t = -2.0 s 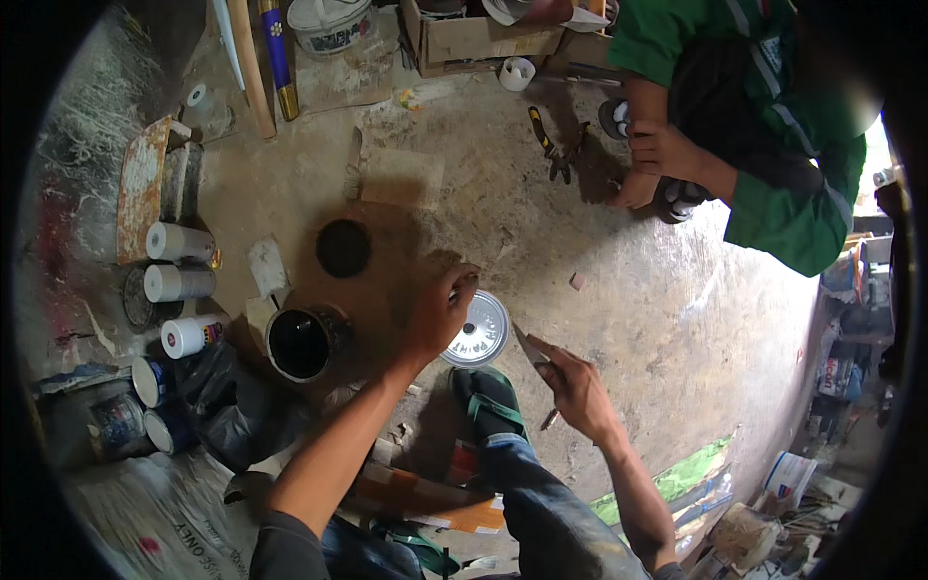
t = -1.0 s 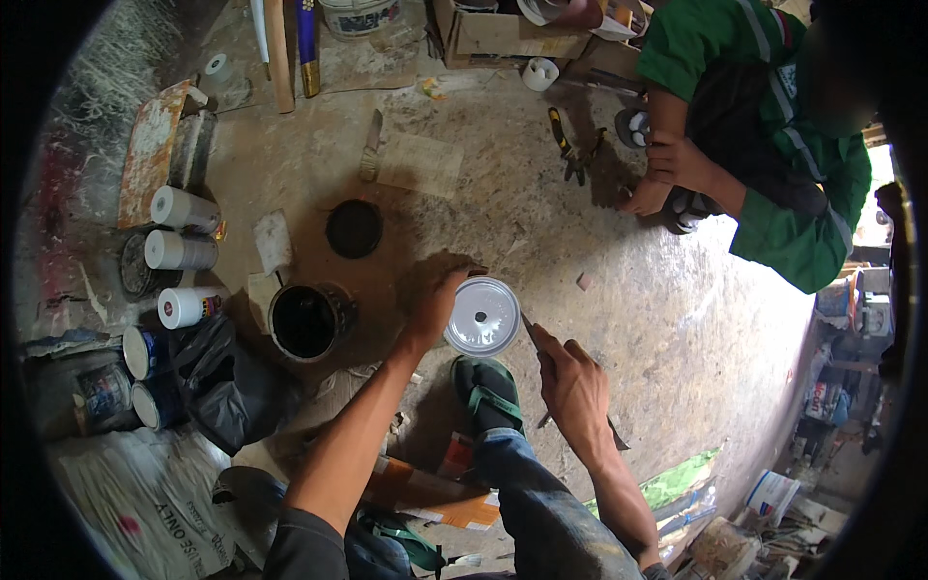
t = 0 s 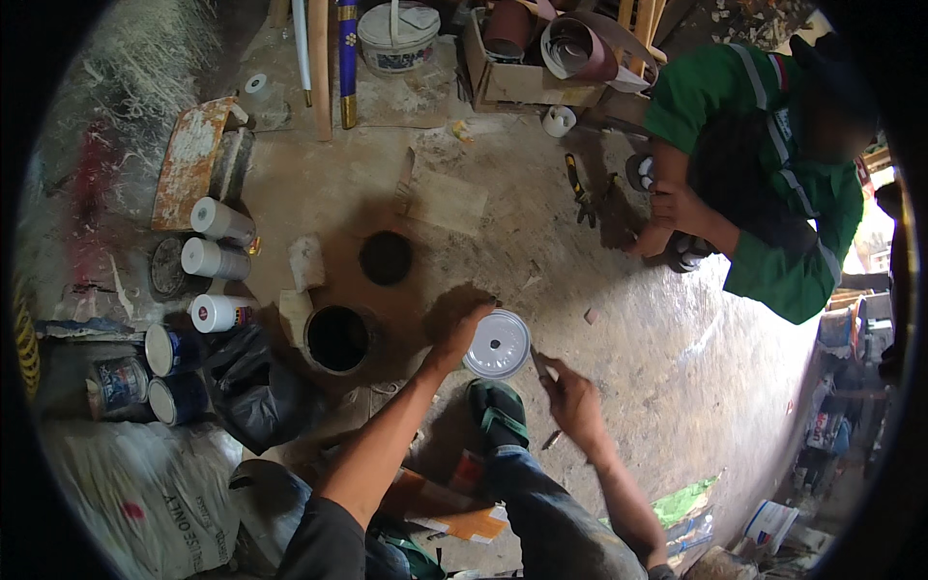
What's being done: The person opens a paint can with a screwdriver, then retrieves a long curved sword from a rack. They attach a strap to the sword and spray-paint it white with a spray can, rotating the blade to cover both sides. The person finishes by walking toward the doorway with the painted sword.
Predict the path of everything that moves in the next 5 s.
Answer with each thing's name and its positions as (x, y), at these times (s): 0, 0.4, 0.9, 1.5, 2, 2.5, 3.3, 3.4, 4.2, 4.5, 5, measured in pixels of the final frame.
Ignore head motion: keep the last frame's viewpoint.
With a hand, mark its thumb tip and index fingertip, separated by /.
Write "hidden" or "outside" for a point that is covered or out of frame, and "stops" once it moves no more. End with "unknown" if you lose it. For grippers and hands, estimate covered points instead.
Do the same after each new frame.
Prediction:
yellow and black paint can: (490, 338) (491, 337) (494, 340) (496, 341) (496, 339) (498, 345) (503, 354) stops
round silver can lid: (494, 344) (494, 343) (494, 346) (496, 344) (497, 345) (499, 350) (504, 359) stops
curved metal knife: (548, 378) (548, 386) (538, 398) (549, 395) (545, 385) (557, 381) (555, 381) (555, 380) (555, 383) stops
left hand: (488, 307)/(493, 305) (487, 305)/(491, 304) (476, 306)/(490, 306) (467, 313)/(484, 316) (497, 311)/(505, 308) (483, 317)/(495, 311) (510, 324)/(518, 324) (510, 325)/(519, 324) (482, 324)/(496, 324) (483, 323)/(500, 324) (476, 327)/(485, 322)

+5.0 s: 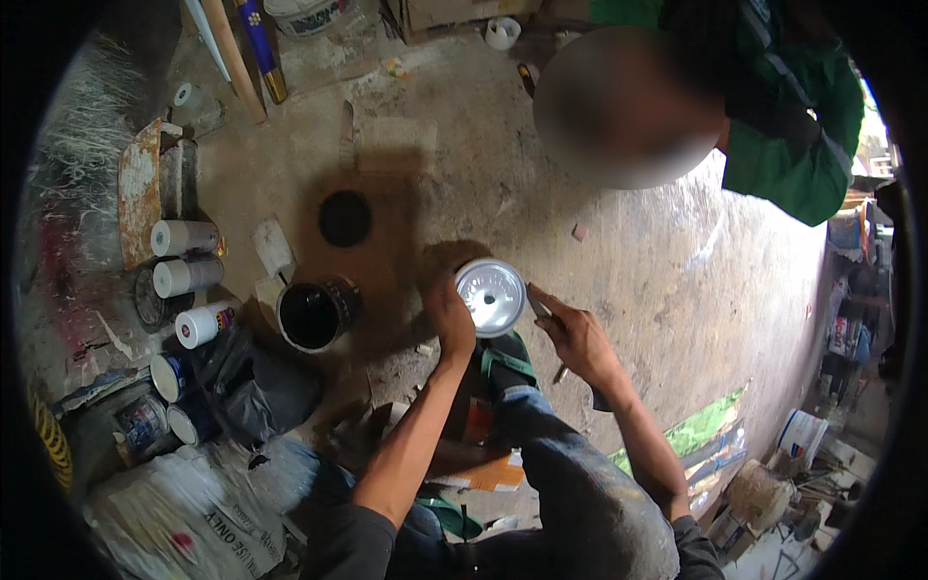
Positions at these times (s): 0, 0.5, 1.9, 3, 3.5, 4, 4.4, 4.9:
curved metal knife: (551, 322) (540, 336) (557, 313) (548, 328) (590, 305) (575, 304) (564, 307) (564, 307)
yellow and black pliers: (526, 78) (526, 78) (526, 78) (526, 78) (526, 78) (526, 78) (563, 74) (517, 119)
left hand: (449, 270)/(460, 262) (481, 255)/(498, 257) (481, 257)/(500, 259) (463, 263)/(483, 261) (502, 327)/(522, 280) (503, 331)/(522, 272) (506, 342)/(512, 272) (502, 286)/(503, 260)
right hand: (543, 321)/(535, 286) (538, 338)/(537, 311) (544, 310)/(532, 293) (541, 326)/(534, 296) (581, 308)/(581, 281) (569, 277)/(571, 259) (543, 134)/(567, 129) (489, 175)/(494, 148)

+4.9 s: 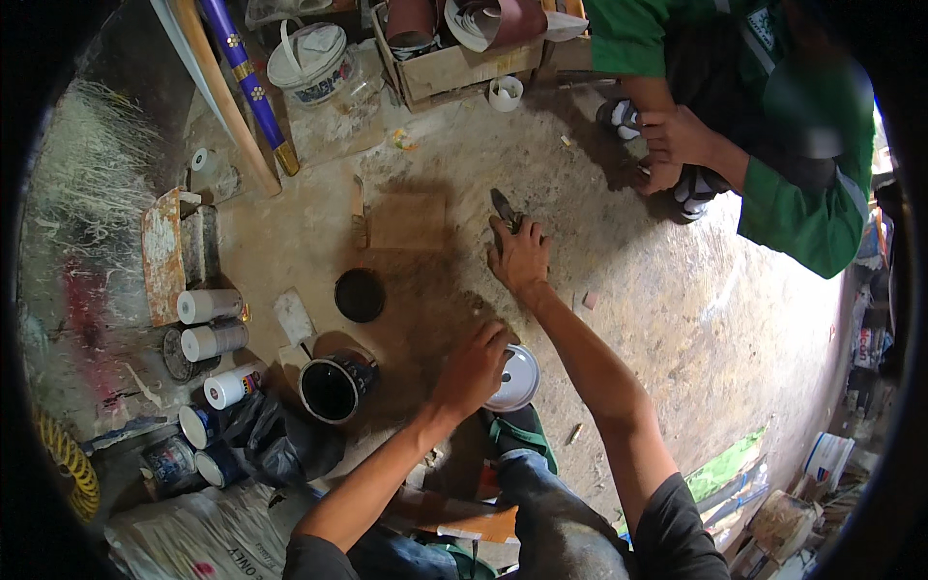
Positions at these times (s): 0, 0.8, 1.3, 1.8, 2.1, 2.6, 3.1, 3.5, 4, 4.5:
yellow and black pliers: (509, 222) (574, 451) (611, 456) (566, 374) (564, 362) (566, 346) (585, 344) (583, 342) (524, 300) (513, 303)
left hand: (509, 363)/(510, 339) (607, 454)/(591, 381) (514, 435)/(516, 389) (518, 405)/(507, 335) (503, 400)/(469, 370) (499, 401)/(485, 393) (560, 431)/(551, 423) (541, 421)/(524, 407) (558, 420)/(514, 387) (567, 418)/(520, 385)
right hand: (500, 245)/(503, 216) (610, 469)/(598, 435) (645, 473)/(638, 399) (602, 381)/(595, 347) (611, 368)/(599, 337) (612, 341)/(607, 317) (620, 340)/(615, 322) (617, 334)/(611, 314) (548, 272)/(530, 268) (529, 276)/(512, 272)

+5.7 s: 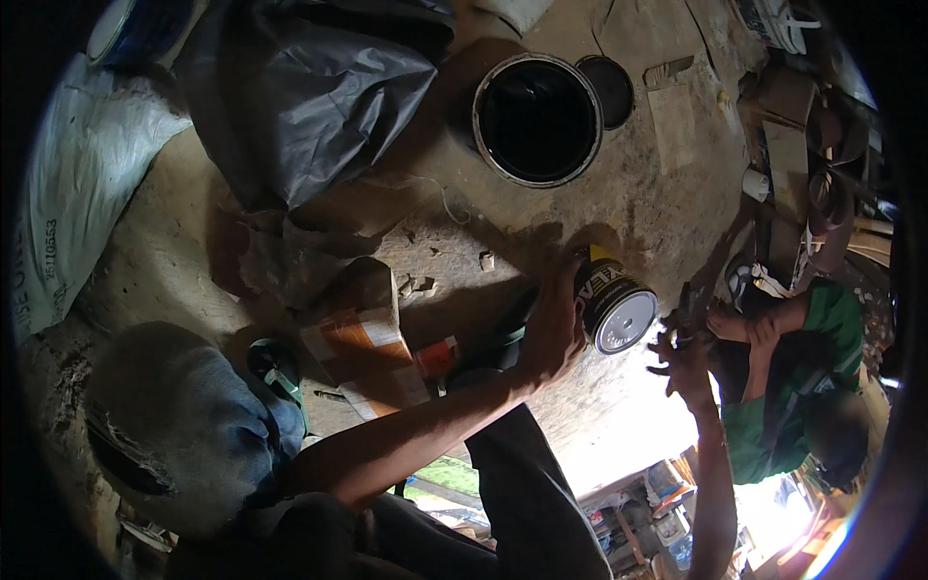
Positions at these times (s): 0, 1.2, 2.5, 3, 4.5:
yellow and black paint can: (612, 300) (604, 299) (599, 297) (581, 289) (570, 288)
round silver can lid: (625, 322) (623, 323) (606, 312) (590, 303) (572, 298)
yellow and black pliers: (686, 331) (701, 291) (705, 297) (727, 327) (605, 399)
left hand: (577, 312)/(574, 259) (566, 369)/(563, 313) (577, 328)/(635, 280) (554, 318)/(607, 264) (608, 314)/(596, 308)
right hand: (660, 339)/(668, 318) (716, 309)/(710, 266) (673, 294)/(677, 280) (699, 314)/(705, 300) (596, 390)/(585, 401)

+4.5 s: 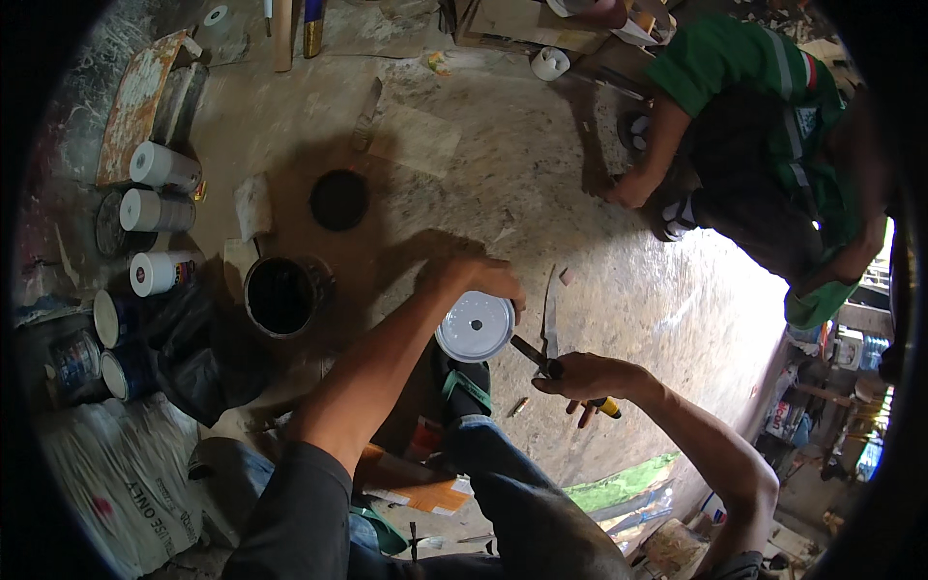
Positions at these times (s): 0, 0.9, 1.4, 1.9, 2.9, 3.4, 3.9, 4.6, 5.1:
yellow and black paint can: (473, 318) (483, 317) (474, 316) (474, 317) (461, 309) (449, 318) (446, 323) (452, 312) (451, 310)
round silver can lid: (474, 325) (482, 322) (478, 322) (480, 321) (461, 315) (452, 328) (455, 342) (459, 333) (459, 334)
yellow and black pliers: (563, 377) (569, 361) (574, 364) (570, 374) (543, 281) (483, 239) (513, 304) (506, 348) (504, 370)
left hand: (509, 310)/(506, 312) (523, 284)/(511, 280) (482, 364)/(464, 289) (480, 358)/(463, 287) (465, 287)/(442, 276) (418, 308)/(468, 311) (423, 308)/(446, 312) (436, 320)/(441, 301) (463, 362)/(474, 372)
right hand: (532, 381)/(554, 389) (523, 376)/(539, 372) (546, 377)/(568, 376) (546, 378)/(569, 384) (532, 298)/(526, 285) (480, 279)/(472, 267) (494, 302)/(498, 285) (488, 332)/(486, 350) (481, 369)/(481, 381)

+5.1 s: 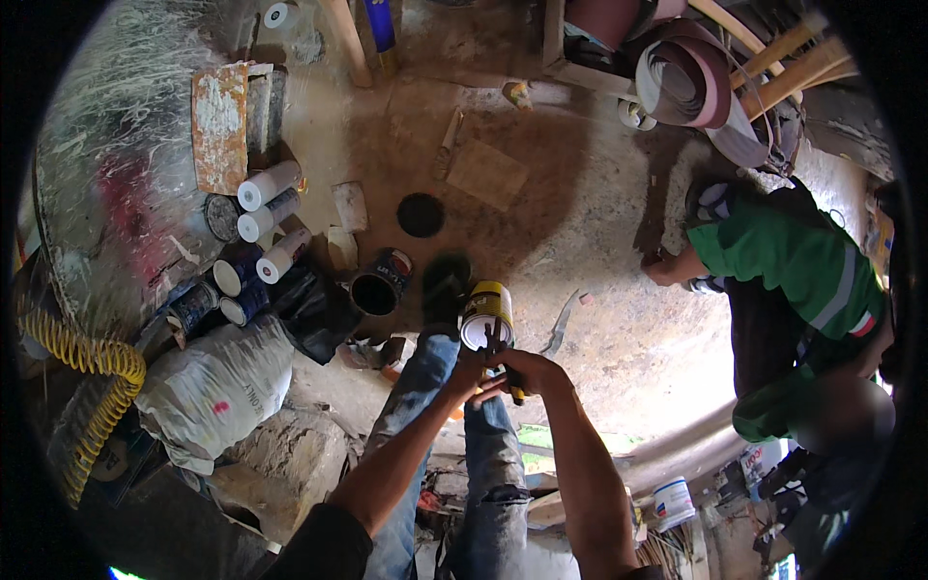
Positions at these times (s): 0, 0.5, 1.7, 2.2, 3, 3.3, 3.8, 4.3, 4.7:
round silver can lid: (484, 332) (484, 332) (484, 332) (496, 339) (484, 336) (483, 343) (480, 343) (474, 320) (458, 258)
yellow and black pliers: (503, 364) (505, 358) (509, 369) (501, 376) (481, 371) (478, 376) (474, 385) (484, 391) (522, 343)
left hand: (483, 349)/(489, 353) (509, 368)/(514, 372) (502, 361)/(506, 369) (498, 328)/(499, 321) (498, 321)/(486, 297) (495, 316)/(488, 301) (455, 291)/(455, 293) (418, 294)/(464, 298) (425, 254)/(457, 251)
right hand: (486, 364)/(485, 369) (490, 347)/(496, 353) (491, 346)/(493, 350) (479, 344)/(485, 352) (470, 363)/(469, 373) (464, 373)/(465, 382) (459, 377)/(464, 384) (461, 388)/(468, 380) (508, 342)/(513, 326)

